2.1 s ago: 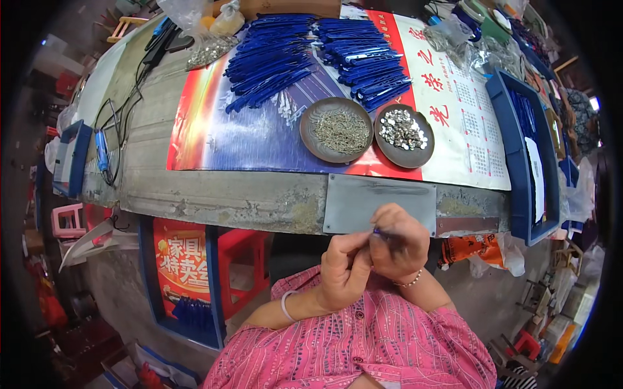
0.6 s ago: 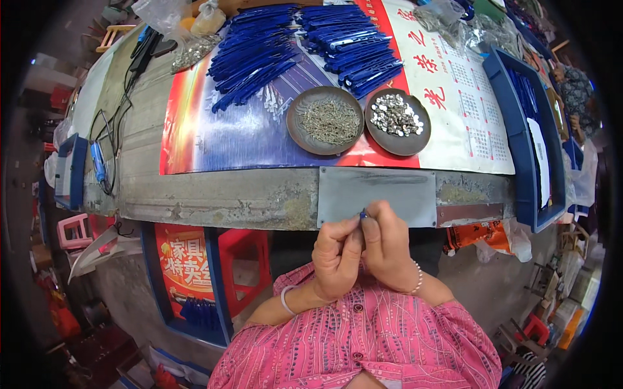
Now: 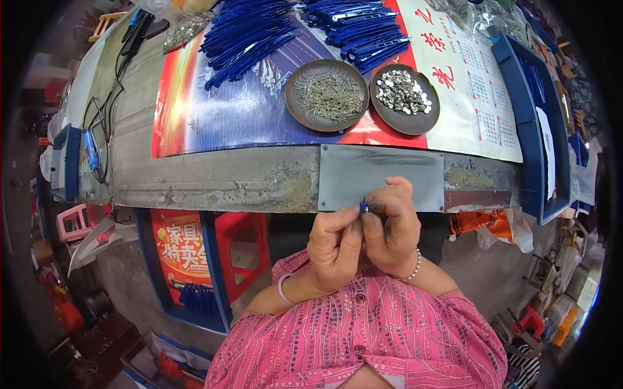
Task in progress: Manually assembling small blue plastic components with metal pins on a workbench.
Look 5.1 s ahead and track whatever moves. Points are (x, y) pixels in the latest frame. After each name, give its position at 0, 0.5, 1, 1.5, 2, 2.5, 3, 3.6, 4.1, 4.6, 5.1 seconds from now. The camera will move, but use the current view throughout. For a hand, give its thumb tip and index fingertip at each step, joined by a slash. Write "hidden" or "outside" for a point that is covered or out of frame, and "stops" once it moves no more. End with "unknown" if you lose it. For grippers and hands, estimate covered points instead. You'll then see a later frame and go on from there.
blue plastic stick: (363, 206) (364, 196) (214, 223) (184, 283) (186, 286) hidden hidden hidden hidden hidden hidden
left hand: (354, 227)/(349, 213) (352, 218)/(350, 200) (215, 239)/(212, 225) (181, 280)/(178, 277) (185, 284)/(184, 279) (183, 294)/(181, 285) (166, 282)/(163, 275) (240, 90)/(245, 76) (260, 60)/(263, 51) (277, 55)/(275, 49) (281, 58)/(288, 46)
right hand: (360, 210)/(370, 205) (357, 198)/(364, 192) (369, 191)/(358, 195) (307, 236)/(316, 229) (316, 257)/(321, 245) (340, 244)/(346, 231) (342, 245)/(342, 236) (432, 187)/(430, 182) (417, 193)/(423, 186) (412, 191)/(420, 185) (411, 187)/(418, 186)

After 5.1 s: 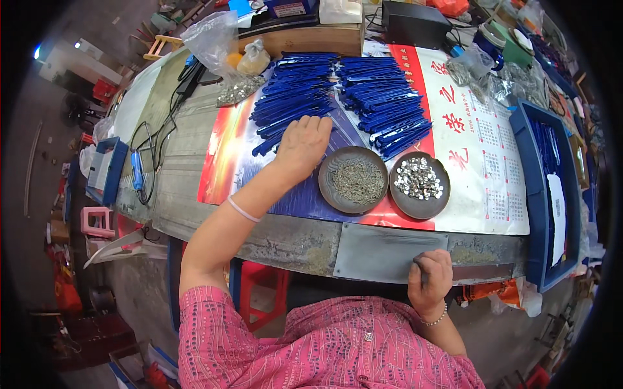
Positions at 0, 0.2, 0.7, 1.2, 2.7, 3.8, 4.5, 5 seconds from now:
blue plastic stick: (318, 123) (315, 122) (290, 244) (302, 270) (370, 289) (364, 288) (358, 276) (353, 268)
left hand: (319, 136)/(326, 126) (303, 142)/(311, 123) (294, 246)/(292, 235) (308, 274)/(308, 260) (358, 291)/(363, 283) (354, 292)/(356, 281) (361, 282)/(366, 271) (351, 271)/(355, 263)
right hand: (415, 263)/(420, 262) (412, 261)/(420, 258) (376, 209)/(372, 192) (363, 181)/(366, 176) (381, 274)/(385, 279) (371, 286)/(382, 280) (379, 295)/(386, 283) (428, 215)/(430, 198)

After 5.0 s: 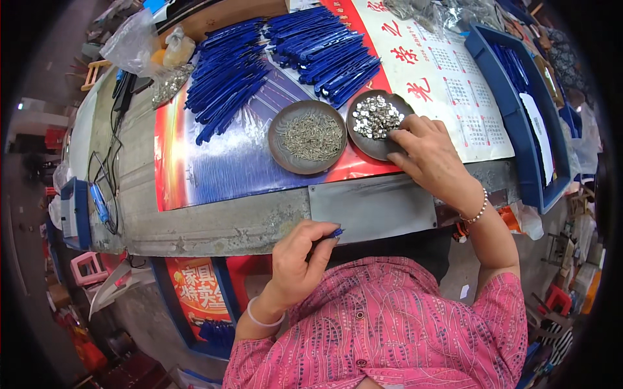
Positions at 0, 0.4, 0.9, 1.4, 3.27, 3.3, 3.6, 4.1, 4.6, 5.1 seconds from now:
blue plastic stick: (333, 234) (335, 234) (346, 222) (361, 228) (360, 229) (357, 229) (355, 236) (337, 234) (346, 239) (354, 233)
left hand: (332, 239)/(333, 229) (332, 238)/(333, 228) (343, 235)/(345, 219) (355, 245)/(358, 226) (355, 249)/(356, 232) (357, 250)/(357, 233) (352, 251)/(349, 235) (340, 249)/(328, 240) (345, 257)/(335, 250) (344, 245)/(343, 233)
right hand: (401, 156)/(397, 138) (399, 166)/(398, 152) (370, 245)/(373, 236) (363, 241)/(372, 232) (361, 220)/(369, 222) (370, 204)/(375, 208) (360, 220)/(392, 172) (349, 219)/(371, 179) (347, 239)/(369, 238) (426, 199)/(428, 206)

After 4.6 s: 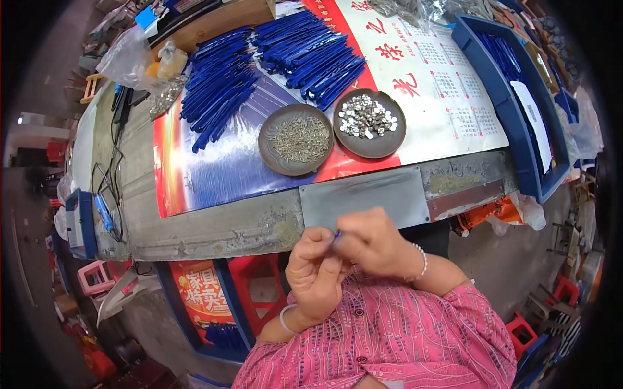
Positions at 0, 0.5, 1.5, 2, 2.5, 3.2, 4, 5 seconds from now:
blue plastic stick: (336, 236) (344, 230) (307, 185) (348, 188) (346, 227) (358, 229) (364, 228) (381, 226)
small silver metal cap: hidden (348, 231) hidden hidden (351, 229) (375, 229) (378, 228) (393, 226)
left hand: (336, 254)/(325, 247) (335, 242)/(333, 231) (357, 196)/(373, 186) (340, 196)/(347, 187) (339, 234)/(346, 216) (375, 240)/(364, 226) (371, 235)/(369, 222) (378, 230)/(376, 222)
right hand: (336, 236)/(359, 234) (415, 193)/(418, 200) (438, 186)/(442, 188) (429, 187)/(435, 185) (380, 188)/(377, 185) (394, 224)/(393, 218) (396, 225)/(391, 215) (407, 224)/(400, 202)

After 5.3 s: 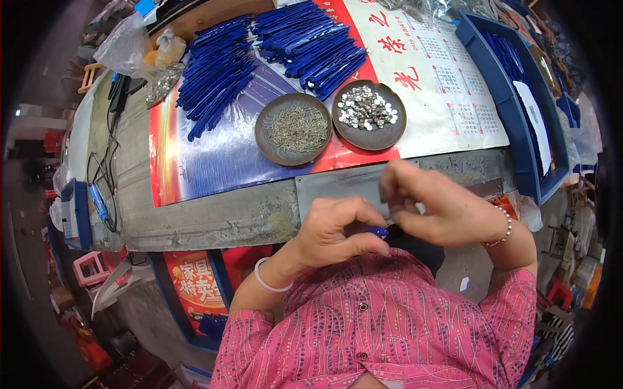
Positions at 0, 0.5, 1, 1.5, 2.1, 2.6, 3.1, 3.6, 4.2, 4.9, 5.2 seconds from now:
blue plastic stick: (377, 231) (366, 218) (375, 220) (374, 199) (379, 192) (379, 211) (378, 201) (342, 191) (299, 181) (367, 203) (365, 209)
left hand: (382, 241)/(374, 227) (373, 228)/(369, 219) (382, 229)/(377, 217) (366, 208)/(372, 202) (371, 208)/(375, 189) (371, 231)/(374, 213) (367, 206)/(377, 192) (382, 182)/(395, 173) (361, 181)/(373, 174) (356, 219)/(360, 196) (353, 231)/(356, 207)
right hand: (401, 216)/(395, 194) (397, 220)/(387, 184) (405, 219)/(388, 195) (394, 188)/(394, 179) (390, 198)/(395, 192) (375, 212)/(388, 220) (461, 178)/(439, 193) (441, 191)/(440, 189) (431, 188)/(437, 187) (372, 210)/(380, 198) (358, 216)/(368, 210)

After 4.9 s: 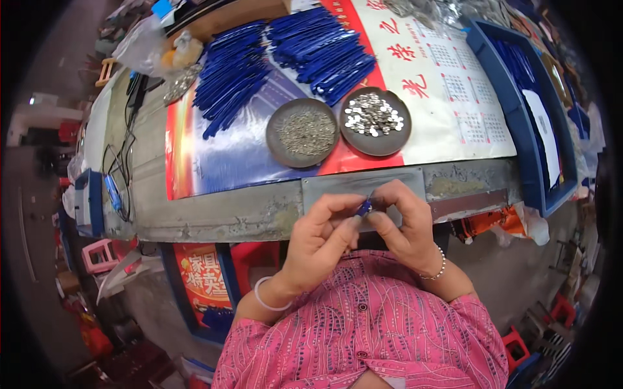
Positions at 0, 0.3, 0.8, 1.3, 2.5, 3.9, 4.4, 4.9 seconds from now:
blue plastic stick: (364, 208) (362, 214) (374, 214) (368, 216) (372, 224) (350, 219) (354, 222) (351, 226)
left hand: (353, 222)/(358, 201) (350, 234)/(353, 211) (367, 231)/(365, 210) (364, 234)/(362, 212) (364, 241)/(363, 225) (344, 240)/(343, 225) (344, 238)/(342, 221) (343, 242)/(341, 228)
right hand: (369, 215)/(377, 203) (353, 220)/(363, 215) (369, 209)/(378, 211) (365, 213)/(374, 210) (362, 224)/(377, 222) (351, 227)/(358, 222) (351, 225)/(357, 223) (346, 228)/(352, 225)

